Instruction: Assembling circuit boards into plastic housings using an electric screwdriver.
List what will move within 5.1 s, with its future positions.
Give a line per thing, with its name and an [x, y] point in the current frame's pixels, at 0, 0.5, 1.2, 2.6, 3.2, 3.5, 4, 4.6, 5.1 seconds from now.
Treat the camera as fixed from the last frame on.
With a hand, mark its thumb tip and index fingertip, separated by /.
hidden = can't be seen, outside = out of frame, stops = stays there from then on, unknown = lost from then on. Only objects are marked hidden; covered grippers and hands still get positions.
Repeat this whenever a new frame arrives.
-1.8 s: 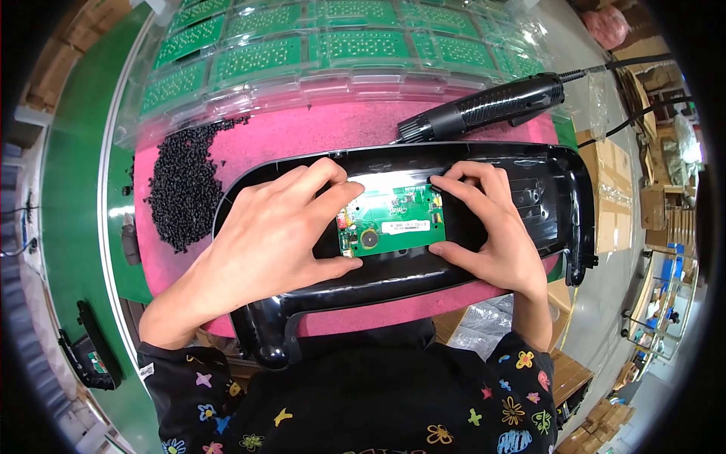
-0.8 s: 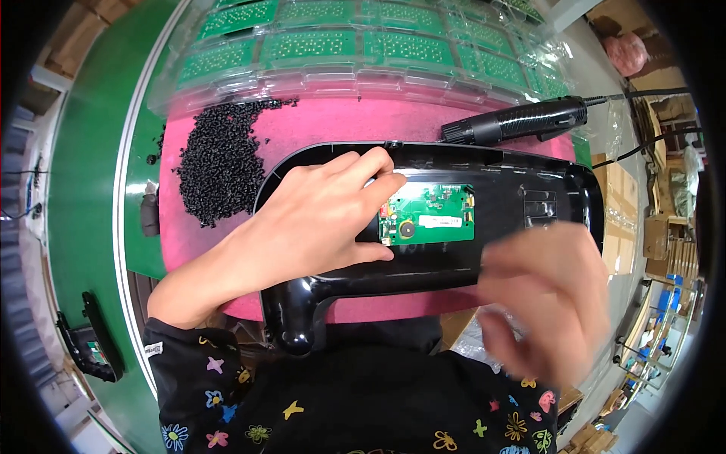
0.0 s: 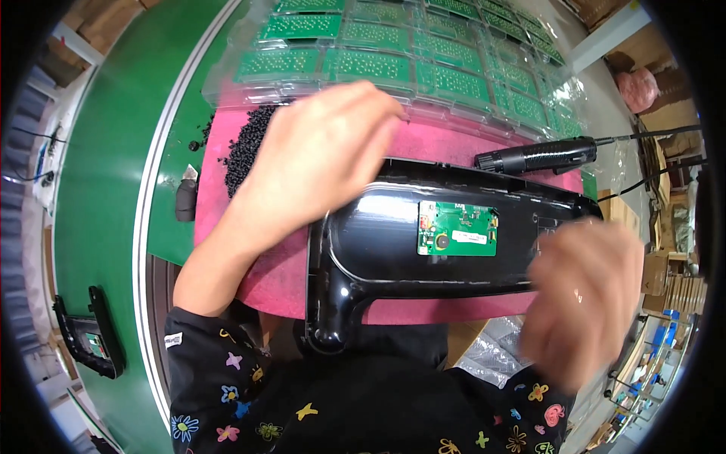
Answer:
black electric screwdriver: [537, 157] [535, 146] [530, 116] [555, 217] [562, 231] [558, 229] [556, 231] [583, 210] [580, 195]
left hand: [390, 127]/[390, 111] [310, 161]/[323, 136] [324, 136]/[328, 126] [416, 224]/[417, 211] [422, 231]/[423, 215] [422, 232]/[424, 213] [416, 239]/[419, 219] [414, 238]/[418, 223] [408, 245]/[403, 234]
right hand: [553, 269]/[555, 246] [574, 142]/[585, 126] [541, 95]/[532, 80] [614, 262]/[606, 180] [628, 300]/[638, 217] [619, 313]/[635, 219] [613, 316]/[632, 222] [633, 231]/[611, 170] [591, 192]/[577, 151]

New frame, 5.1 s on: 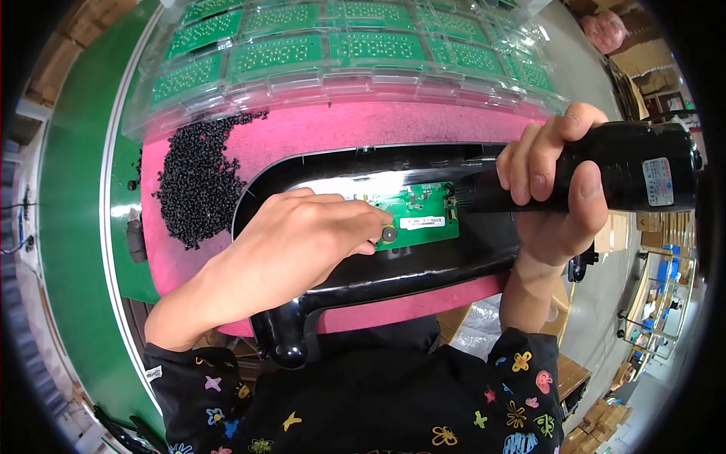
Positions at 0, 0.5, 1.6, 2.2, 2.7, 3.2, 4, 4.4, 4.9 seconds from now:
black electric screwdriver: [573, 173] [571, 186] [571, 199] [554, 258] [547, 256] [538, 226] [515, 172] [542, 241] [539, 255]
small black screws: hidden hidden hidden [400, 237] [403, 239] [367, 176] [379, 200] [384, 211] hidden
left hand: [369, 249]/[360, 239] [366, 249]/[356, 238] [372, 243]/[369, 229] [390, 248]/[383, 229] [390, 239]/[387, 225] [352, 184]/[352, 169] [348, 200]/[351, 185] [368, 214]/[366, 201] [374, 213]/[372, 205]
right hand: [589, 173]/[562, 111] [593, 198]/[562, 125] [571, 228]/[554, 152] [620, 340]/[636, 246] [608, 347]/[622, 246] [558, 309]/[567, 182] [396, 267]/[415, 161] [598, 330]/[605, 221] [562, 355]/[560, 244]

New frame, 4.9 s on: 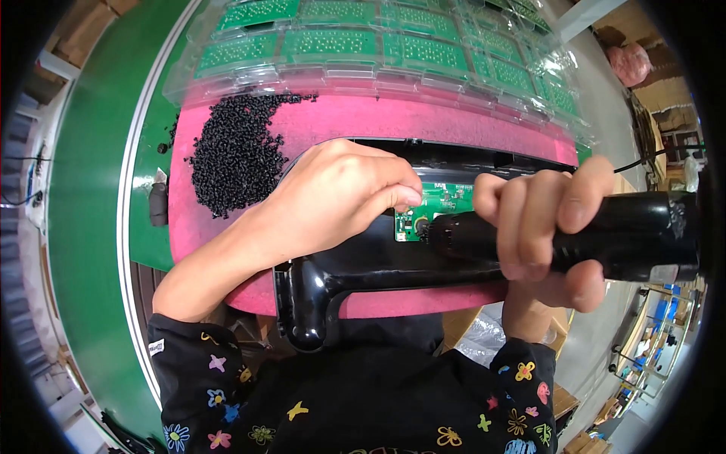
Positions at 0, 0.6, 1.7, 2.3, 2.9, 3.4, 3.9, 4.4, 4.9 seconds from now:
black plastic housing: [429, 238] [429, 238] [429, 238] [429, 238] [429, 238] [429, 238] [438, 227] outside hidden
green circuit board: [436, 208] [436, 208] [436, 208] [436, 208] [436, 208] [436, 208] [434, 211] [206, 142] hidden
black electric screwdriver: [561, 236] [538, 262] [605, 261] [601, 243] [602, 218] [562, 125] stops
left hand: [411, 200]/[409, 193] [412, 181]/[400, 180] [405, 265]/[440, 196] [388, 212]/[410, 189] [398, 294]/[400, 276] [335, 424]/[298, 423] [364, 161]/[374, 134] [90, 173]/[79, 166] [20, 228]/[25, 217]
right hand: [590, 304]/[582, 210] [462, 350]/[493, 246] [632, 334]/[648, 260] [587, 276]/[598, 222] [623, 228]/[594, 181] [618, 173]/[620, 157] [630, 267]/[661, 277] [552, 324]/[557, 342] [461, 297]/[461, 321]

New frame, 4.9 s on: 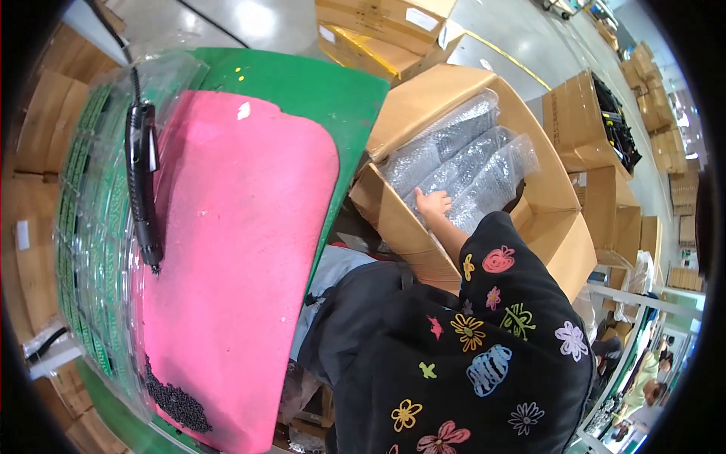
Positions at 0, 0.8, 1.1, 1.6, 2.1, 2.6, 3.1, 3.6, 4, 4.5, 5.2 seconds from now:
black plastic housing: hidden hidden [486, 217] [477, 211] [487, 203] [318, 159] [197, 333] [202, 317] [210, 310] stops
green circuit board: hidden hidden hidden hidden hidden hidden hidden [85, 185] [56, 233] [114, 360] [219, 369]
bubble wrap sheet: [485, 187] [479, 199] [465, 177] [452, 169] hidden hidden hidden hidden hidden hidden hidden
left hand: outside outside outside outside [173, 403]/[155, 380] [166, 364]/[151, 352] [176, 358]/[156, 337] [167, 358]/[151, 343] [148, 362]/[128, 355] [147, 372]/[99, 377] [230, 397]/[184, 366]
right hand: [414, 190]/[443, 195] [464, 230]/[477, 240] [436, 159]/[433, 150] [455, 225]/[461, 216] [490, 179]/[497, 177] [347, 162]/[377, 151] [158, 321]/[146, 339] [88, 191]/[78, 189] [61, 210]/[46, 227] [93, 330]/[86, 331] [230, 326]/[220, 320]

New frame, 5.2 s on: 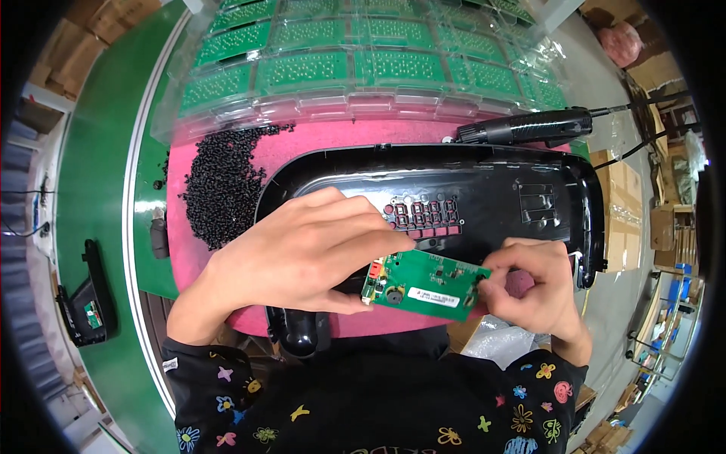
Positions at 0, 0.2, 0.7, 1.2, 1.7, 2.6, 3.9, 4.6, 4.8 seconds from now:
black electric screwdriver: [525, 127] [525, 127] [525, 127] [525, 127] [525, 127] [525, 127] [533, 89] [528, 60] [521, 87]
green circuit board: [425, 284] [424, 293] [417, 260] [407, 242] [407, 203] [405, 193] [400, 189] stops
left hand: [369, 298]/[403, 241] [364, 300]/[401, 242] [356, 279]/[386, 218] [346, 265]/[369, 204] [350, 242]/[366, 175] [347, 235]/[364, 163] [246, 157]/[246, 132] [283, 121]/[280, 111] [326, 160]/[327, 149]
right hand: [483, 283]/[489, 274] [485, 294]/[489, 279] [459, 310]/[470, 232] [457, 279]/[463, 212] [458, 240]/[454, 174] [458, 230]/[452, 163] [570, 60]/[598, 59] [608, 30]/outside [632, 73]/outside

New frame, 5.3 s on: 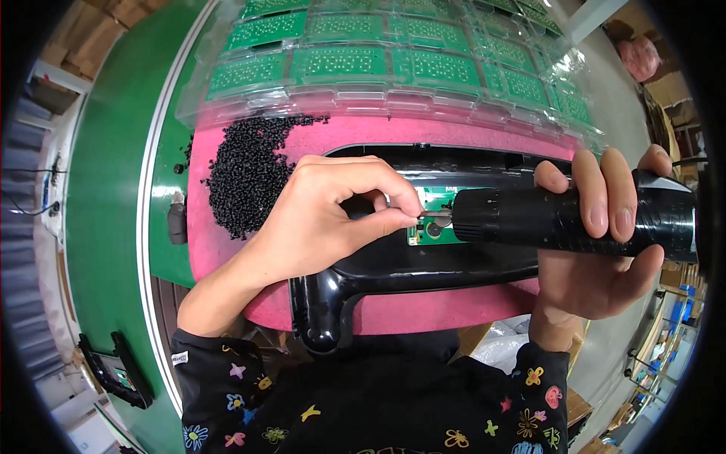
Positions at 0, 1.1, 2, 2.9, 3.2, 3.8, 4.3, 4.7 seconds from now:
black electric screwdriver: [573, 219] [584, 232] [607, 236] [616, 226] [592, 255] [572, 247] [567, 258] [561, 246]
small black screws: [421, 216] hidden hidden hidden [444, 234] [436, 232] [417, 162] hidden
left hand: [401, 220]/[405, 210] [309, 210]/[318, 191] [395, 257]/[404, 245] [407, 236]/[409, 227] [426, 240]/[425, 224] [429, 238]/[427, 218] [400, 171]/[399, 165] [414, 179]/[405, 174]
right hand: [654, 280]/[656, 151] [667, 301]/[668, 197] [639, 253]/[628, 155] [613, 218]/[612, 174] [670, 276]/[659, 216] [650, 273]/[634, 193] [606, 303]/[613, 202] [565, 267]/[583, 179]

